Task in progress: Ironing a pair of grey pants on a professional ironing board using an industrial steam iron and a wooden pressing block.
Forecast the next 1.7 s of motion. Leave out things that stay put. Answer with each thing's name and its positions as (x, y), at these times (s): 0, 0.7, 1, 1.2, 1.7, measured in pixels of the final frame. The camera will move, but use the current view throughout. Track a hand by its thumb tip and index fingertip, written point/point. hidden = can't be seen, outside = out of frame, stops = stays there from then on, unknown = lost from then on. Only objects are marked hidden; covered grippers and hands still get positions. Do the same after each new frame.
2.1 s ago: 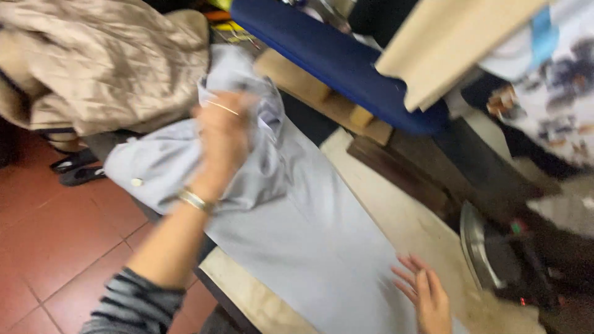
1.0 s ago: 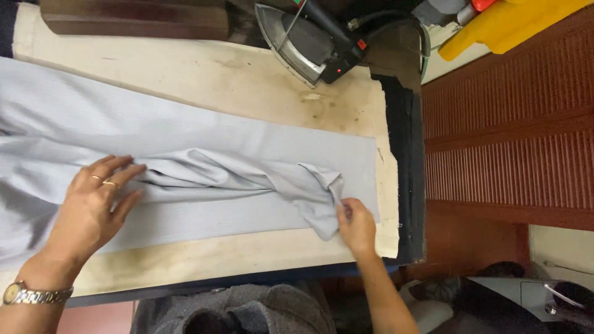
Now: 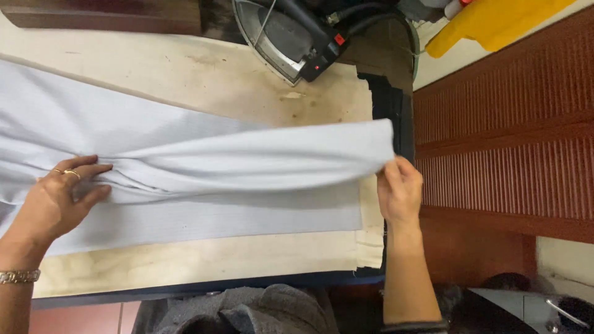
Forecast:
light grey pants: (158, 162) (169, 169) (168, 169) (168, 167) (103, 170)
right hand: (383, 166)/(379, 164) (326, 220)/(323, 205) (328, 224)/(327, 208) (365, 197)/(366, 192) (338, 207)/(355, 203)

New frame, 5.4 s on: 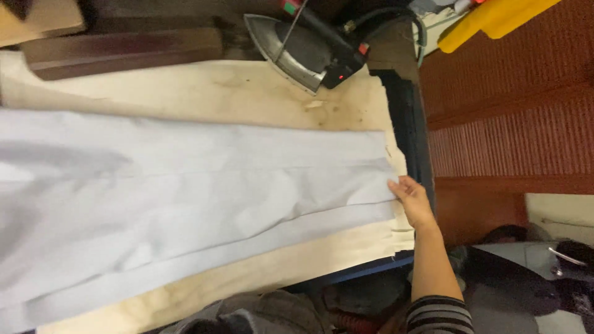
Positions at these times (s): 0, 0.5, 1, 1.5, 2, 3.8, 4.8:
light grey pants: (172, 199) (146, 210) (113, 225) (146, 218) (141, 213) (97, 202) (107, 199)
right hand: (388, 183)/(391, 181) (394, 204)/(393, 200) (362, 151)/(362, 148) (368, 145)/(368, 144) (370, 153)/(369, 147) (394, 215)/(385, 201) (395, 204)/(397, 204)

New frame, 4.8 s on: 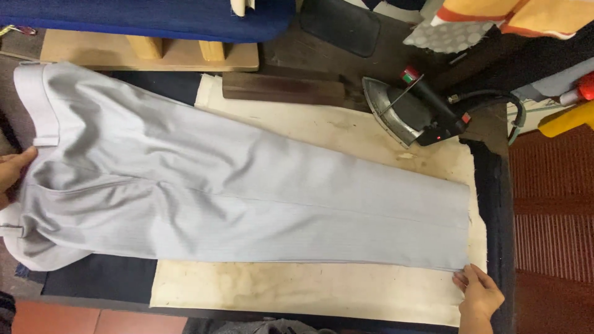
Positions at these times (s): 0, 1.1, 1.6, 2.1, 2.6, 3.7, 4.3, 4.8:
light grey pants: (223, 186) (239, 190) (266, 192) (211, 190) (222, 190) stops
left hand: (37, 146)/(41, 154) (160, 147)/(156, 140) unknown
right hand: (467, 266)/(468, 267) (432, 238)/(436, 236) (409, 213)/(416, 207) (458, 223)/(463, 220) (465, 222)/(472, 223) (456, 225)/(467, 229) stops

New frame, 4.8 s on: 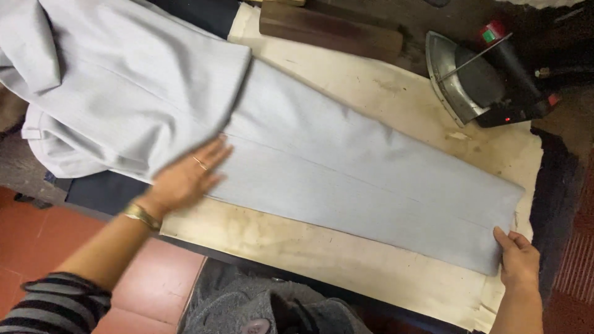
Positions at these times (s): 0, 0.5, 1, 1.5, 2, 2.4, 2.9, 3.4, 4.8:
light grey pants: (241, 135) (235, 136) (239, 134) (238, 134) (263, 137) (269, 142) (295, 151) (325, 158) (325, 156)
left hand: (223, 177)/(229, 147) (160, 199)/(175, 185) (140, 190)/(149, 187) (213, 128)/(175, 106) (181, 115)/(166, 107) (182, 114)/(167, 104) (331, 204)/(341, 172) (234, 178)/(239, 157) (368, 185)/(381, 159)
right hand: (495, 229)/(505, 234) (499, 231)/(502, 238) (495, 228)/(499, 235) (495, 228)/(498, 240) (502, 224)/(503, 232) (503, 224)/(501, 232) (339, 202)/(350, 174) (517, 240)/(533, 224) (379, 203)/(383, 178)

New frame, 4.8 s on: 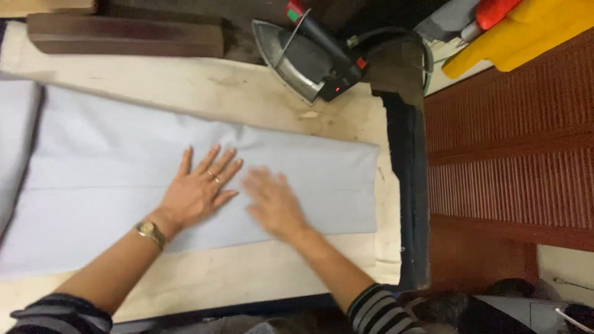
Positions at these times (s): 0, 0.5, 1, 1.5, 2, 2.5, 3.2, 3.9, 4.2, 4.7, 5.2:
light grey pants: (172, 176) (186, 194) (117, 192) (75, 188) (94, 185) (116, 186) (102, 186) (127, 180) (114, 184) (134, 184) (189, 185)
left hand: (232, 192)/(237, 161) (186, 139)/(176, 109) (185, 263)/(185, 228) outside (36, 285)/(43, 270) (180, 271)/(180, 270) (121, 247)/(85, 213) outside outside (223, 236)/(214, 198) (255, 228)/(249, 192)
right hand: (252, 206)/(248, 180) (362, 162)/(366, 141) (334, 207)/(343, 185) (340, 200)/(350, 178) (306, 220)/(313, 196) (260, 247)/(246, 242) (219, 223)/(228, 189) (340, 205)/(356, 185) (342, 206)/(357, 184) (343, 205)/(358, 185) (322, 205)/(327, 179)

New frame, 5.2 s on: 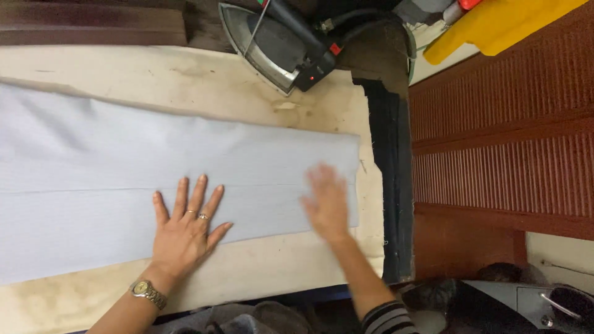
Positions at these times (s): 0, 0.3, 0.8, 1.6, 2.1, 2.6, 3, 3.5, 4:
light grey pants: (158, 181) (167, 182) (173, 177) (160, 177) stops
steam iron with black and red handle: (277, 46) (277, 46) (277, 46) (277, 46) (277, 44) (389, 191) (374, 226) (336, 221) (253, 222)
left hand: (230, 224)/(223, 187) (229, 222)/(224, 186) (274, 223)/(276, 191) (291, 211)/(293, 176) (287, 212)/(288, 181) (281, 173)/(292, 168) (304, 147)/(317, 146) (275, 153)/(291, 144) outside
right hand: (303, 198)/(307, 171) (342, 181)/(351, 160) (308, 207)/(313, 180) (351, 107)/(361, 82) (262, 8)/(280, 33) (399, 167)/(410, 198) (377, 230)/(396, 240) (328, 232)/(357, 236) (235, 233)/(272, 237)

